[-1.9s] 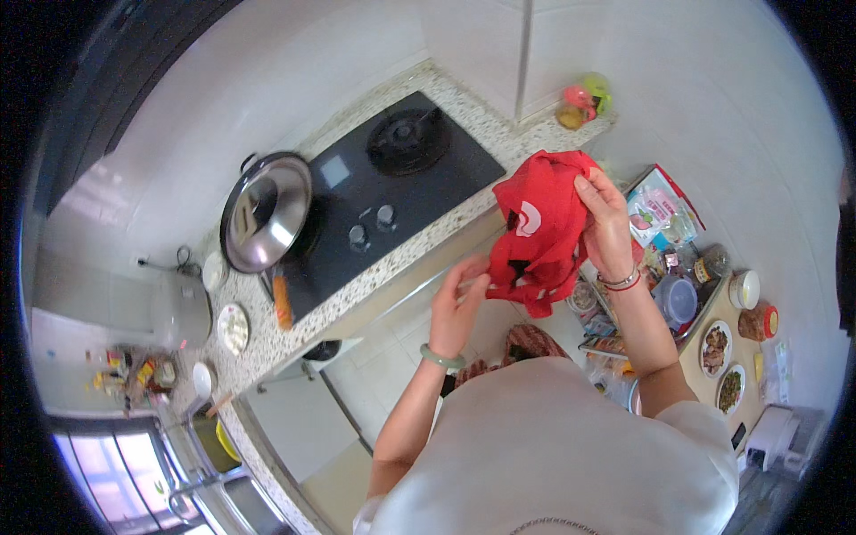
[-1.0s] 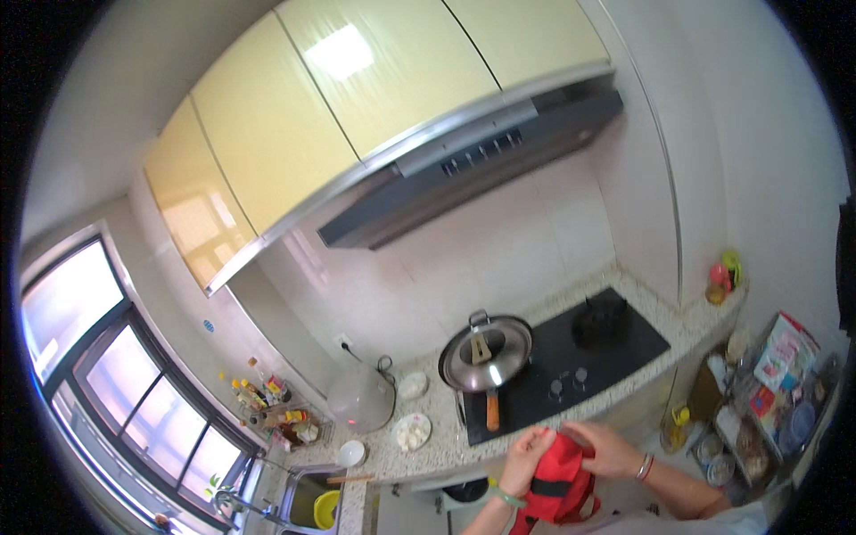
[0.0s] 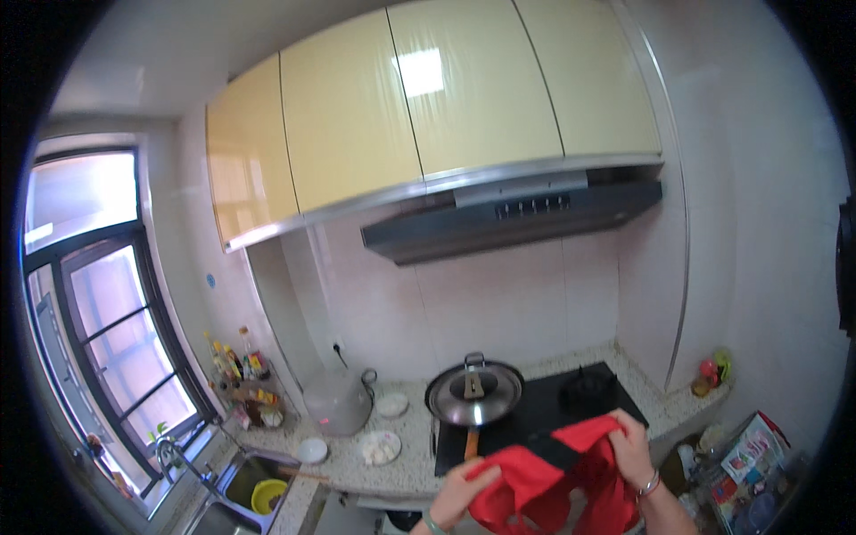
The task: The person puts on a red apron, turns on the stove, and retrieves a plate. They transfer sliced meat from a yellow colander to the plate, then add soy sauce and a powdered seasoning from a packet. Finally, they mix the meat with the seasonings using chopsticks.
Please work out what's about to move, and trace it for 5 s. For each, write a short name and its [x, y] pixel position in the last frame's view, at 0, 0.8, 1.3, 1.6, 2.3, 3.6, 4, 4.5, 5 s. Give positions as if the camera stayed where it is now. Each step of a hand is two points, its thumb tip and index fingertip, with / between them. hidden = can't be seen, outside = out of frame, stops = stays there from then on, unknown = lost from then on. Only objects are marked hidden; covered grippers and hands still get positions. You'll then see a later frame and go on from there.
red apron: [555, 479] [523, 440] [504, 420] [506, 427] [482, 458] [516, 475] [493, 474] [512, 481] [508, 506]
left hand: [495, 468]/[498, 467] [443, 403]/[445, 389] [405, 350]/[423, 346] [408, 364]/[415, 361] [393, 395]/[398, 379] [435, 469]/[436, 448] [450, 471]/[440, 436] [500, 499]/[484, 438] [497, 467]/[500, 445]
right hand: [609, 426]/[603, 426] [634, 362]/[626, 359] [600, 360]/[596, 340] [623, 349]/[615, 345] [601, 391]/[576, 394] [613, 430]/[601, 404] [590, 448]/[570, 413] [541, 480]/[523, 449] [588, 463]/[595, 456]

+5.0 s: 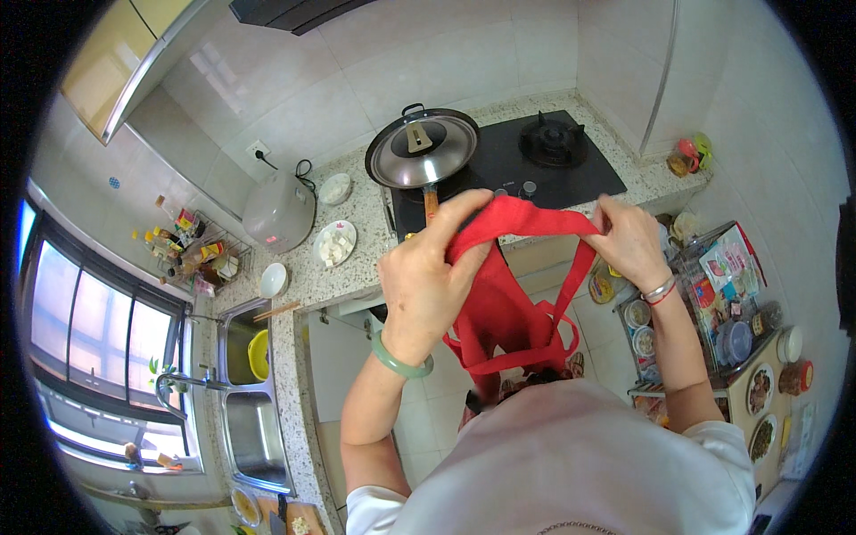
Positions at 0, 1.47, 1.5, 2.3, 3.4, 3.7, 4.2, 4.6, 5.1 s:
red apron: [502, 294] [512, 327] [512, 328] [519, 339] [487, 456] [505, 431] [567, 374] [585, 371] [523, 368]
left hand: [478, 240]/[476, 203] [396, 270]/[400, 227] [399, 269]/[402, 226] [428, 246]/[432, 227] [635, 409]/[662, 342] [665, 385]/[664, 361] [764, 436]/[765, 414] [757, 485]/[753, 474] [559, 469]/[598, 450]
right hand: [589, 229]/[596, 220] [449, 293]/[453, 285] [448, 301]/[450, 285] [392, 273]/[401, 265] [436, 215]/[435, 225] [454, 213]/[452, 221] [446, 240]/[445, 238] [412, 320]/[409, 310] [641, 443]/[646, 399]

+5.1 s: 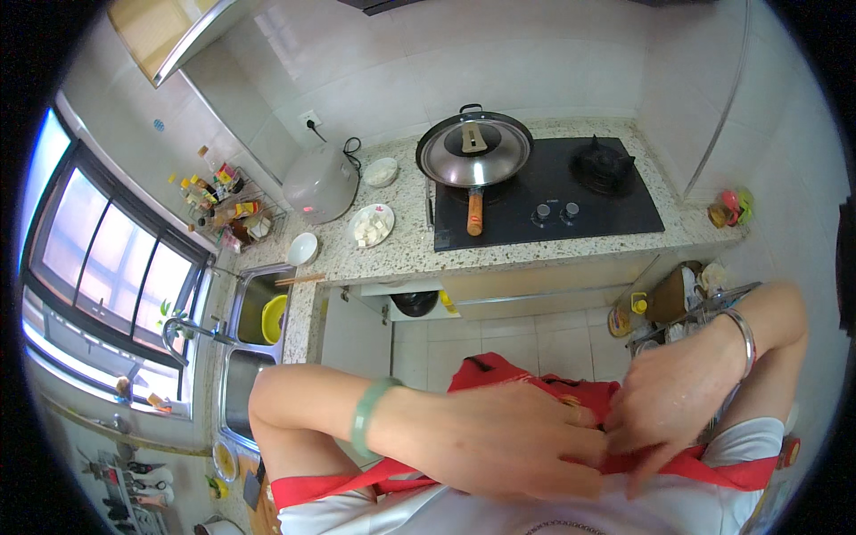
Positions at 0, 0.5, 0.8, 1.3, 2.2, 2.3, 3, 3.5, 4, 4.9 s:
red apron: [535, 388] [519, 466] [487, 441] [482, 406] [459, 429] [450, 432] [456, 442] [460, 521] [535, 476] [540, 483]
left hand: [551, 488]/[591, 477] [493, 456]/[541, 428] [496, 336]/[510, 312] [512, 333]/[521, 311] [508, 333]/[513, 320] [499, 337]/[505, 326] [505, 355]/[514, 347] [584, 431]/[610, 411] [753, 479]/[747, 468] [672, 483]/[665, 475]
right hand: [630, 477]/[642, 437] [601, 495]/[617, 446] [543, 495]/[549, 467] [452, 460]/[409, 428] outside outside outside [519, 503]/[504, 495] [520, 271]/[523, 273] [559, 77]/[562, 75]

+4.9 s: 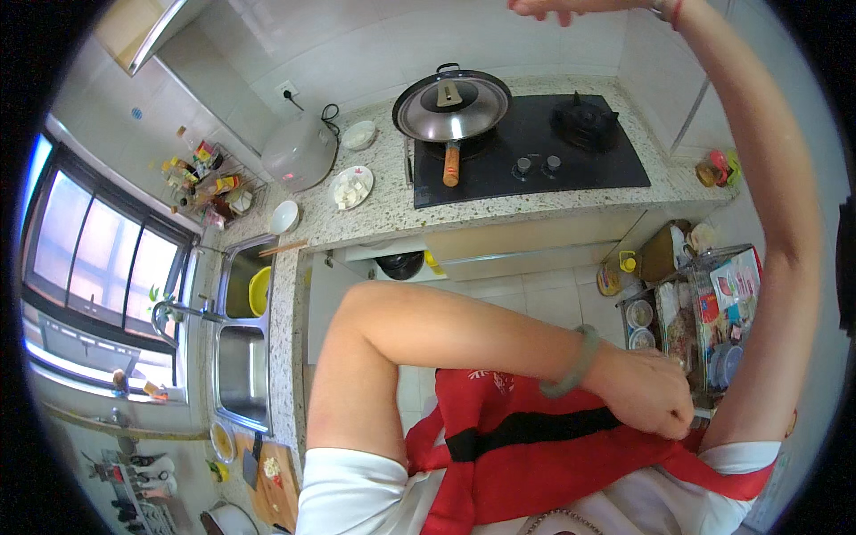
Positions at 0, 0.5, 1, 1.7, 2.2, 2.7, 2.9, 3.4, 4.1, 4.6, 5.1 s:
red apron: [528, 441] [535, 457] [520, 451] [544, 423] [537, 454] [524, 423] [482, 277] stops
left hand: [670, 442]/[661, 434] [650, 452]/[650, 455] [733, 477]/[731, 460] [543, 355]/[559, 341] [469, 361]/[464, 368] [449, 352]/[443, 354] [458, 291]/[461, 284] [453, 205]/[457, 197] [452, 142]/[465, 143] [410, 153]/[435, 143] [406, 160]/[424, 149]
right hand: [525, 11]/[531, 14] [402, 166]/[403, 159] [509, 237]/[507, 231] [557, 314]/[566, 311] [532, 345]/[544, 348] [547, 340]/[553, 338] [509, 265]/[508, 266] [337, 96]/[275, 43] [529, 138]/[519, 142] [449, 152]/[445, 150] [443, 155]/[440, 163]

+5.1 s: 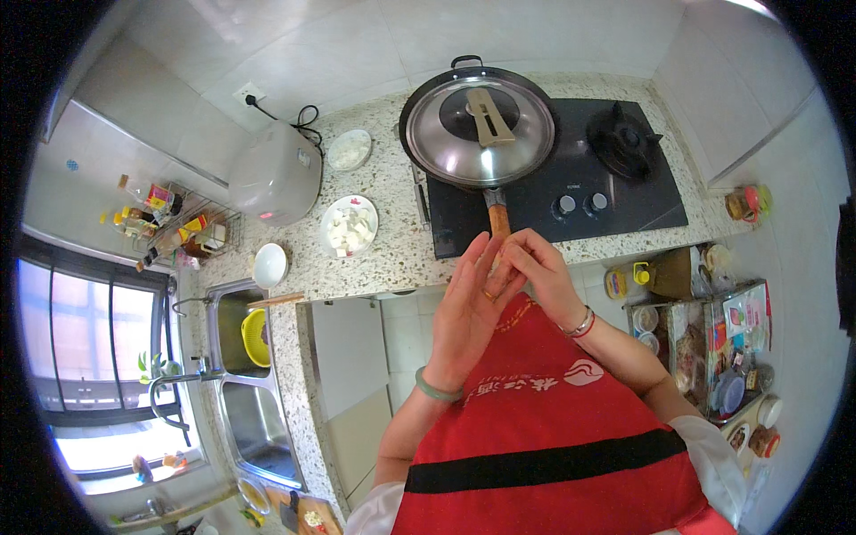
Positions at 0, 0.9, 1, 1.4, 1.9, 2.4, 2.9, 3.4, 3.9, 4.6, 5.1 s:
left hand: [466, 264]/[484, 234] [488, 244]/[475, 227] [489, 240]/[480, 230] [502, 232]/[505, 237] [503, 234]/[506, 238] [500, 228]/[478, 217] [517, 239]/[497, 209] [524, 238]/[505, 209] [511, 242]/[493, 217] stops
right hand: [513, 248]/[506, 255] [550, 228]/[541, 234] [560, 223]/[556, 229] [565, 203]/[577, 208] [558, 204]/[571, 207] [585, 130]/[581, 105] unknown

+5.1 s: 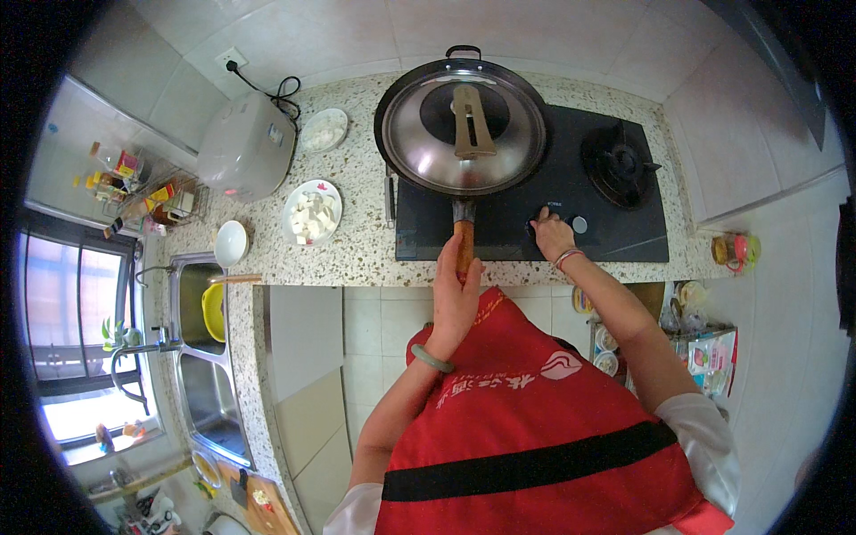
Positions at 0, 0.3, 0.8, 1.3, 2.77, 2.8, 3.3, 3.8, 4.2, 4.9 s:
stove knob: [539, 225] [541, 223] [540, 221] [538, 223] [528, 247] [528, 247] [528, 247] [528, 247] [539, 224] [532, 228]
left hand: [473, 262]/[458, 232] [476, 263]/[459, 238] [470, 269]/[454, 242] [471, 283]/[456, 254] [474, 442]/[461, 417] [480, 448]/[464, 420] [450, 482]/[440, 457] [453, 494]/[470, 475] [477, 416]/[490, 404] [488, 406]/[500, 396]
right hand: [531, 222]/[546, 210] [533, 224]/[542, 206] [532, 223]/[541, 203] [532, 221]/[541, 203] [470, 395]/[447, 394] [472, 401]/[449, 401] [459, 421]/[445, 420] [544, 265]/[546, 265] [547, 208]/[562, 189] [548, 215]/[552, 199]

